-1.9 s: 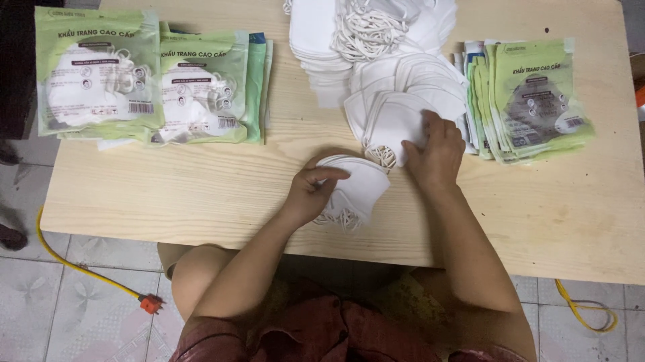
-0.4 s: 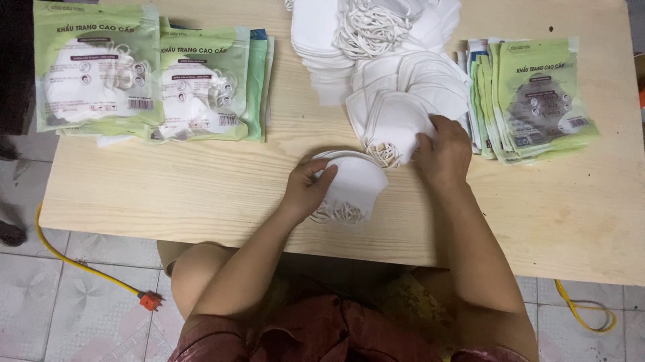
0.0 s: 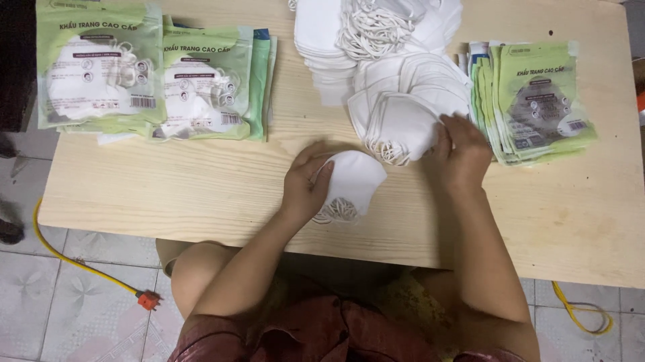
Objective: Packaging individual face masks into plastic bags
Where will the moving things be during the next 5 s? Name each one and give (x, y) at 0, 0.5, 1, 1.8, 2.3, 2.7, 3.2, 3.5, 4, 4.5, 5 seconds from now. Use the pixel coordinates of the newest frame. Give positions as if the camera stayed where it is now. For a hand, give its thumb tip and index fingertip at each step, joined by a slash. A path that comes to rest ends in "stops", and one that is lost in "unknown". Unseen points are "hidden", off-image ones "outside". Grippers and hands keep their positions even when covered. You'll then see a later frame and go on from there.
white folded face mask: (410, 125) (365, 172) (356, 177) hidden hidden hidden hidden hidden hidden hidden hidden
white folded face mask: hidden (409, 120) (409, 120) (390, 147) (365, 175) (357, 178) (357, 177) (356, 177) hidden hidden hidden
white folded face mask: hidden hidden hidden hidden (402, 120) (402, 120) (396, 125) (415, 121) (357, 179) stops
white folded face mask: hidden hidden hidden hidden hidden hidden hidden hidden (396, 122) (392, 125) (417, 126)
right hand: (440, 123)/(442, 116) (390, 157)/(389, 157) (406, 131)/(427, 110) (412, 137)/(416, 133) (384, 157)/(387, 157) (397, 142)/(400, 136) (413, 134)/(423, 127) (443, 124)/(452, 123) (374, 166)/(377, 161) (403, 139)/(427, 111) (452, 125)/(468, 114)

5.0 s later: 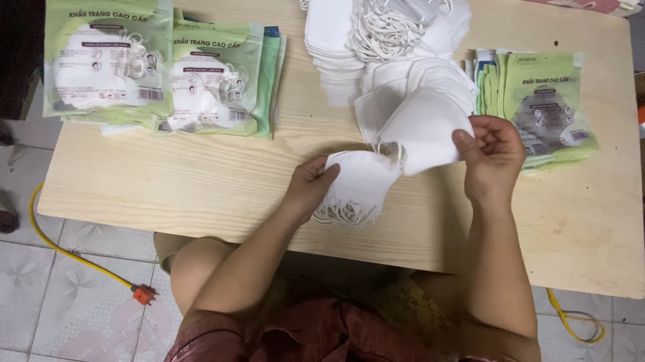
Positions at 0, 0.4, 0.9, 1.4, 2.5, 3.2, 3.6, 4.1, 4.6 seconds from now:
white folded face mask: (425, 131) (374, 178) (363, 182) (374, 179) (369, 186) hidden hidden hidden hidden
fanned bunch of white face masks: (418, 80) (418, 80) (418, 80) (418, 80) (418, 80) (419, 150) (411, 144) (392, 133) (388, 117)
white folded face mask: hidden hidden hidden hidden hidden hidden hidden (406, 140) (419, 145)
right hand: (460, 132)/(477, 121) (394, 162)/(400, 151) (387, 164)/(391, 155) (400, 161)/(405, 154) (430, 122)/(468, 58) (407, 160)/(416, 123) (430, 153)/(443, 125) (410, 140)/(418, 116) (445, 137)/(449, 132)

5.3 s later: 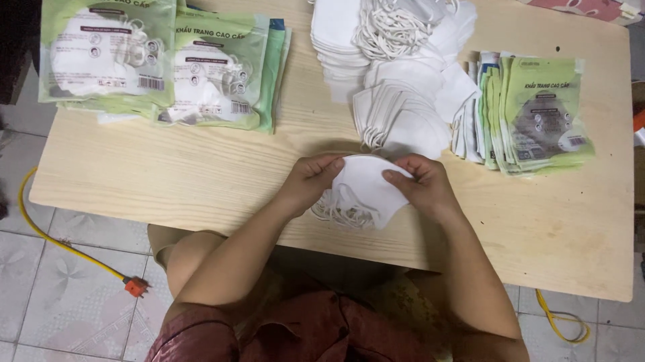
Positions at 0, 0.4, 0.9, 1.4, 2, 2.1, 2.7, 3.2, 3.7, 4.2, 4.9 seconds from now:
white folded face mask: (417, 132) (417, 132) (410, 138) (427, 144) (369, 188) (369, 187) (371, 187) hidden hidden hidden hidden
white folded face mask: hidden hidden hidden hidden (418, 131) (418, 131) (415, 140) (381, 182) (376, 185) stops
right hand: (387, 176)/(390, 173) (388, 169)/(388, 164) (409, 156)/(435, 126) (456, 139)/(459, 139) (379, 171)/(384, 175) (391, 155)/(394, 153) (437, 136)/(444, 134) (396, 167)/(400, 163) (421, 143)/(421, 145) (411, 148)/(450, 112) (457, 130)/(467, 130)

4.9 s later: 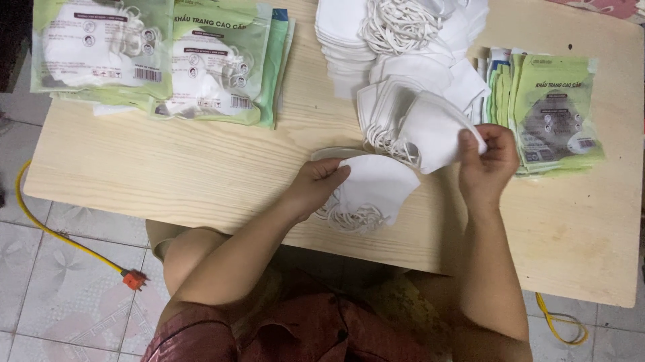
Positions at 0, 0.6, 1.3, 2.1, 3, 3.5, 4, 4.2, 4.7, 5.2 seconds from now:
white folded face mask: (435, 132) (398, 185) (376, 186) (375, 187) (379, 188) hidden hidden hidden hidden hidden
white folded face mask: hidden hidden (423, 125) (423, 125) (442, 128) (378, 185) (377, 184) (378, 185) hidden hidden
white folded face mask: hidden hidden hidden hidden hidden (424, 120) (423, 123) (423, 126) (405, 178) (383, 185)
left hand: (349, 167)/(357, 163) (348, 166)/(356, 164) (342, 162)/(352, 166) (355, 170)/(360, 166) (352, 184)/(361, 174) (349, 171)/(353, 178) (346, 168)/(352, 175) (345, 169)/(349, 176) (349, 164)/(355, 177) (352, 171)/(357, 173)
right hand: (467, 130)/(478, 129) (422, 167)/(430, 154) (400, 170)/(403, 160) (403, 170)/(405, 164) (469, 129)/(478, 128) (397, 169)/(400, 165) (423, 143)/(458, 114) (446, 128)/(454, 127) (427, 162)/(433, 155) (413, 153)/(418, 148)

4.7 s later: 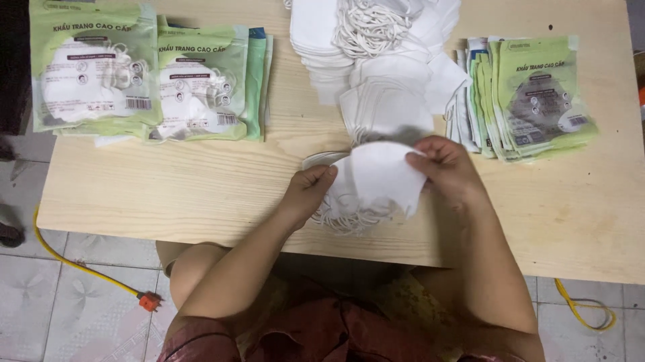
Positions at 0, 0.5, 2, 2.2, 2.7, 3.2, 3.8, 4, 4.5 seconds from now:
stack of white face masks: (353, 195) (361, 192) (358, 184) (359, 185) (355, 177) (297, 131) (315, 161) (348, 199) (347, 195)
white folded face mask: (386, 175) (369, 184) hidden hidden hidden hidden hidden hidden hidden
small bundle of white face masks: hidden hidden hidden hidden hidden (343, 194) (393, 134) (395, 137) (391, 126)
left hand: (334, 167)/(341, 180) (339, 174)/(345, 175) (330, 164)/(338, 158) (333, 166)/(341, 159) (324, 161)/(331, 156) (250, 139)/(256, 132) (277, 140)/(282, 138) (327, 176)/(334, 173) (332, 176)/(343, 169)
right hand: (408, 157)/(413, 150) (396, 150)/(401, 145) (392, 154)/(396, 150) (391, 155)/(393, 150) (395, 149)/(399, 141) (354, 197)/(363, 161) (400, 134)/(430, 105) (407, 136)/(421, 118) (406, 142)/(419, 122)

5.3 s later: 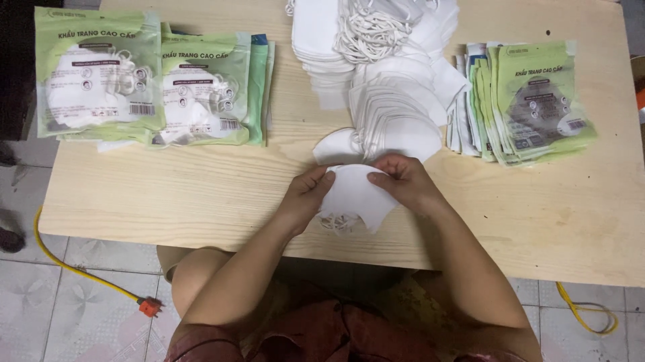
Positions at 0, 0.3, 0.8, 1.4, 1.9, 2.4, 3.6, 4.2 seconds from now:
stack of white face masks: (349, 198) (352, 198) (351, 200) (257, 142) (246, 140) (319, 180) (349, 214) (348, 207)
white folded face mask: (337, 148) (337, 148) (337, 148) (332, 165) (315, 136) (394, 161) hidden hidden
left hand: (332, 174)/(343, 167) (334, 175)/(344, 167) (339, 182)/(349, 170) (211, 133)/(212, 116) (196, 136)/(197, 115) (285, 161)/(290, 147) (343, 198)/(349, 185) (338, 193)/(346, 178)
right hand: (368, 177)/(371, 173) (365, 177)/(369, 174) (365, 185)/(369, 179) (333, 157)/(321, 133) (310, 124)/(312, 114) (393, 139)/(392, 124) (351, 195)/(359, 184) (392, 158)/(409, 128)

